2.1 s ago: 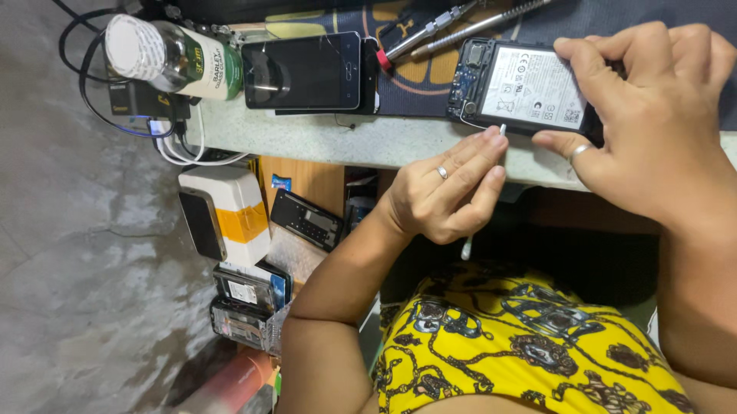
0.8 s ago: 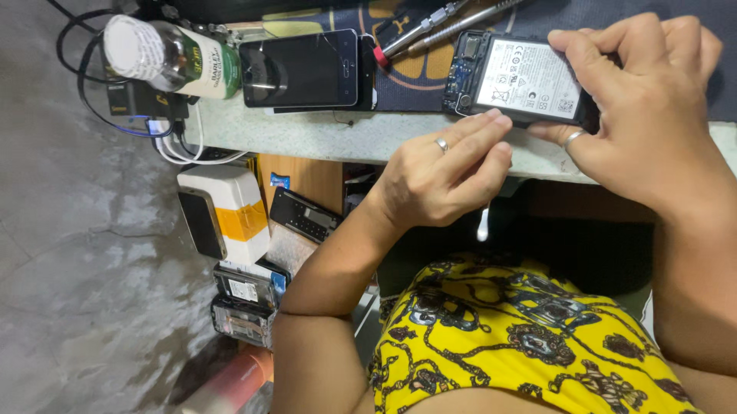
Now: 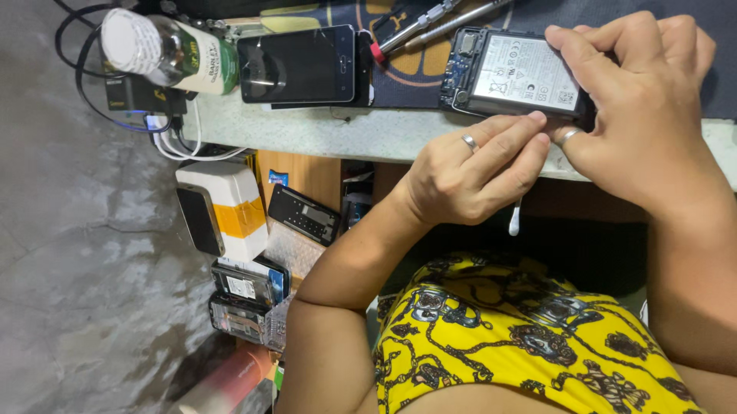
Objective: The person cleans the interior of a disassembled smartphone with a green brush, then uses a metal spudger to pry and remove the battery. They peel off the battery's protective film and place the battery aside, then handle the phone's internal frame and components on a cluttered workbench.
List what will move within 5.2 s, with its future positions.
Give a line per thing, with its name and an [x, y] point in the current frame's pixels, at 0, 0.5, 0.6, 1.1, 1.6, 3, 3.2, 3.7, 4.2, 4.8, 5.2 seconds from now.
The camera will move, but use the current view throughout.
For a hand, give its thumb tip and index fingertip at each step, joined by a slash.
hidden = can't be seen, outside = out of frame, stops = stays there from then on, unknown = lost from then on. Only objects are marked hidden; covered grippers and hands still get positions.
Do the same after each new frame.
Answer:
Samsung phone battery: [531, 74] [550, 64] [531, 68] [546, 31] [560, 3] outside outside outside outside outside outside
disassembled smartphone frame: [534, 83] [547, 101] [532, 99] [616, 94] stops
thin metal spudger: [522, 184] [485, 87] [440, 85] [402, 75] hidden hidden hidden hidden hidden hidden hidden
left hand: [522, 159]/[539, 136] [517, 97]/[522, 75] [473, 91]/[470, 69] [402, 97]/[403, 74] [445, 108]/[438, 89] outside outside outside outside outside outside
right hand: [567, 127]/[566, 55] [568, 122]/[556, 51] [575, 105]/[557, 49] [570, 48]/[574, 27] outside outside outside outside outside outside outside

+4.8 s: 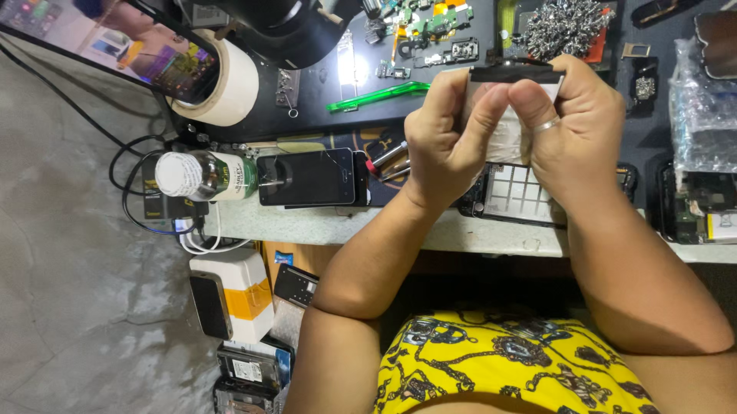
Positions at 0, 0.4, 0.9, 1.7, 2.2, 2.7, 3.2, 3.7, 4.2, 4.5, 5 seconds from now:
Samsung phone battery: [512, 113] [510, 122] [484, 114] [504, 75] [525, 64] [521, 66] [525, 82] [475, 52] [526, 85] [529, 102] [514, 125]
left hand: [500, 94]/[489, 85] [488, 95]/[493, 83] [470, 83]/[476, 92] [470, 77]/[474, 65] [499, 108]/[475, 43] [492, 100]/[483, 48] [489, 96]/[486, 60] [464, 73]/[459, 50] [494, 90]/[503, 85] [498, 106]/[507, 102] [489, 100]/[492, 113]
right hand: [526, 91]/[522, 103] [525, 88]/[528, 100] [501, 109]/[492, 102] [489, 106]/[496, 83] [510, 89]/[514, 71] [504, 85]/[503, 67] [503, 96]/[508, 75] [506, 84]/[514, 54] [548, 58]/[548, 75] [555, 72]/[550, 69] [515, 99]/[530, 95]

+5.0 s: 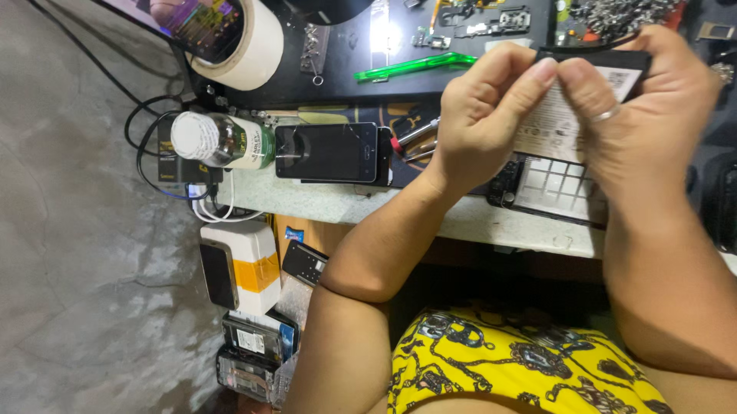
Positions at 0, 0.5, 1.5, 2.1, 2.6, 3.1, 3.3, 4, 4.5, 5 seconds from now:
Samsung phone battery: [570, 106] [560, 120] [555, 107] [562, 103] [570, 100] [570, 110] [571, 106] [578, 87] [575, 95] [588, 90]
left hand: [547, 74]/[547, 90] [560, 79]/[568, 58] [524, 68]/[525, 65] [534, 73]/[537, 80] [539, 72]/[544, 62] [536, 79]/[531, 85] [541, 77]/[540, 76] [554, 77]/[548, 60] [561, 95]/[550, 72] [365, 94]/[361, 70]
right hand: [577, 75]/[593, 72] [583, 69]/[585, 79] [578, 53]/[586, 55] [583, 60]/[603, 56] [597, 62]/[625, 52] [581, 77]/[615, 61] [587, 69]/[624, 54] [619, 73]/[585, 78] [610, 63]/[578, 74] [589, 58]/[563, 73]

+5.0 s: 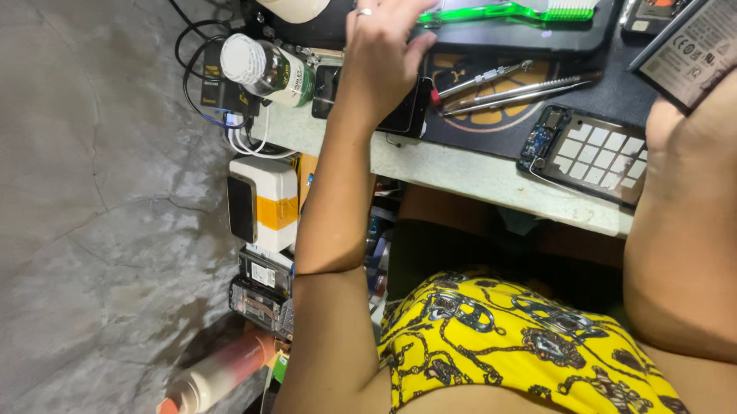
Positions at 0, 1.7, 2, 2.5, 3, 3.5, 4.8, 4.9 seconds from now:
Samsung phone battery: [694, 48] [647, 56] [577, 92] [433, 50] [409, 23] [412, 15] [420, 24] [420, 24]
left hand: [429, 31]/[431, 1] outside/[397, 21] [545, 153]/[538, 92] [408, 82]/[401, 58] [395, 41]/[388, 13] [409, 44]/[399, 14] [485, 140]/[479, 132] [486, 140]/[482, 130]
right hand: [709, 8]/[668, 27] [652, 28]/[642, 44] [619, 52]/[618, 65] [580, 75]/[548, 70] [584, 63]/[562, 69] [584, 61]/[570, 69] [567, 200]/[610, 155] [564, 198]/[610, 156]

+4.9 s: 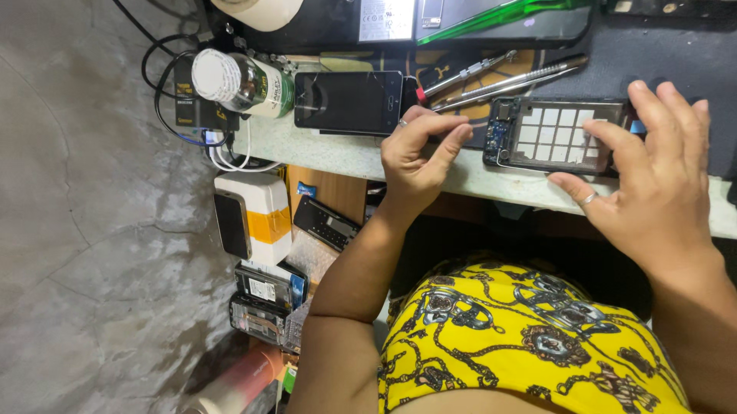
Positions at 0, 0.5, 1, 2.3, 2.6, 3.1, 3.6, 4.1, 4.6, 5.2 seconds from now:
disassembled smartphone frame: [571, 136] [568, 136] [570, 137] [592, 128] [592, 118] [589, 119] [577, 121] [576, 122] [585, 120] [618, 117]
left hand: [467, 129]/[461, 119] [458, 139]/[477, 117] [497, 137]/[506, 120] [491, 94]/[498, 79] [486, 87]/[491, 76] [483, 94]/[488, 76] [475, 94]/[480, 83] [476, 95]/[481, 80] [479, 97]/[484, 81] [485, 133]/[492, 118]
right hand: [554, 180]/[598, 132] [553, 175]/[602, 132] [619, 160]/[629, 143] [698, 117]/[687, 71] [710, 119]/[697, 51] [689, 97]/[682, 66] [668, 97]/[656, 71] [672, 106]/[666, 66] [675, 90]/[664, 72] [672, 166]/[680, 159]

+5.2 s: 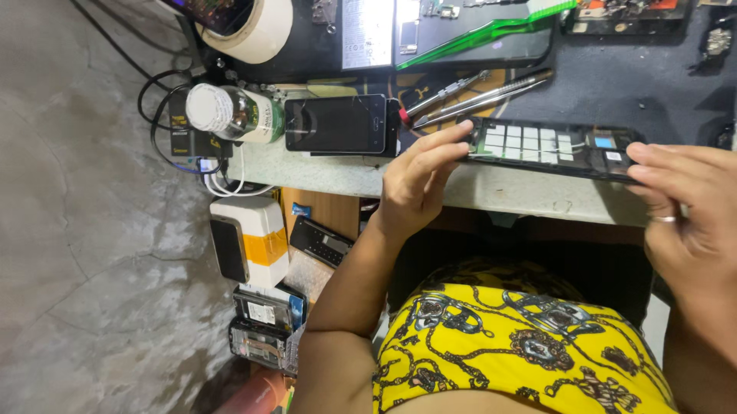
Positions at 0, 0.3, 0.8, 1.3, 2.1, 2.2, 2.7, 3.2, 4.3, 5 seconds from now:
disassembled smartphone frame: [553, 148] [547, 143] [506, 147] [506, 147] [506, 147] [506, 147] [506, 147] [492, 137] [515, 148] [515, 148]
small black plastic phone component: hidden hidden hidden hidden [483, 132] [482, 135] [474, 138] [471, 137] hidden [402, 98]
left hand: [459, 155]/[462, 141] [448, 175]/[470, 159] [459, 178]/[471, 160] [454, 173]/[462, 158] [473, 173]/[464, 158] [475, 174]/[465, 155] [470, 174]/[463, 156] [437, 151]/[427, 147] [417, 96]/[406, 97] [381, 116]/[382, 102]
right hand: [635, 178]/[639, 172] [618, 186]/[624, 179] [603, 167]/[605, 150] [526, 147]/[529, 134] [492, 131]/[495, 130] [486, 131]/[488, 132] [493, 143]/[511, 138] [470, 166]/[500, 150] [496, 173]/[505, 124] [482, 185]/[492, 122]

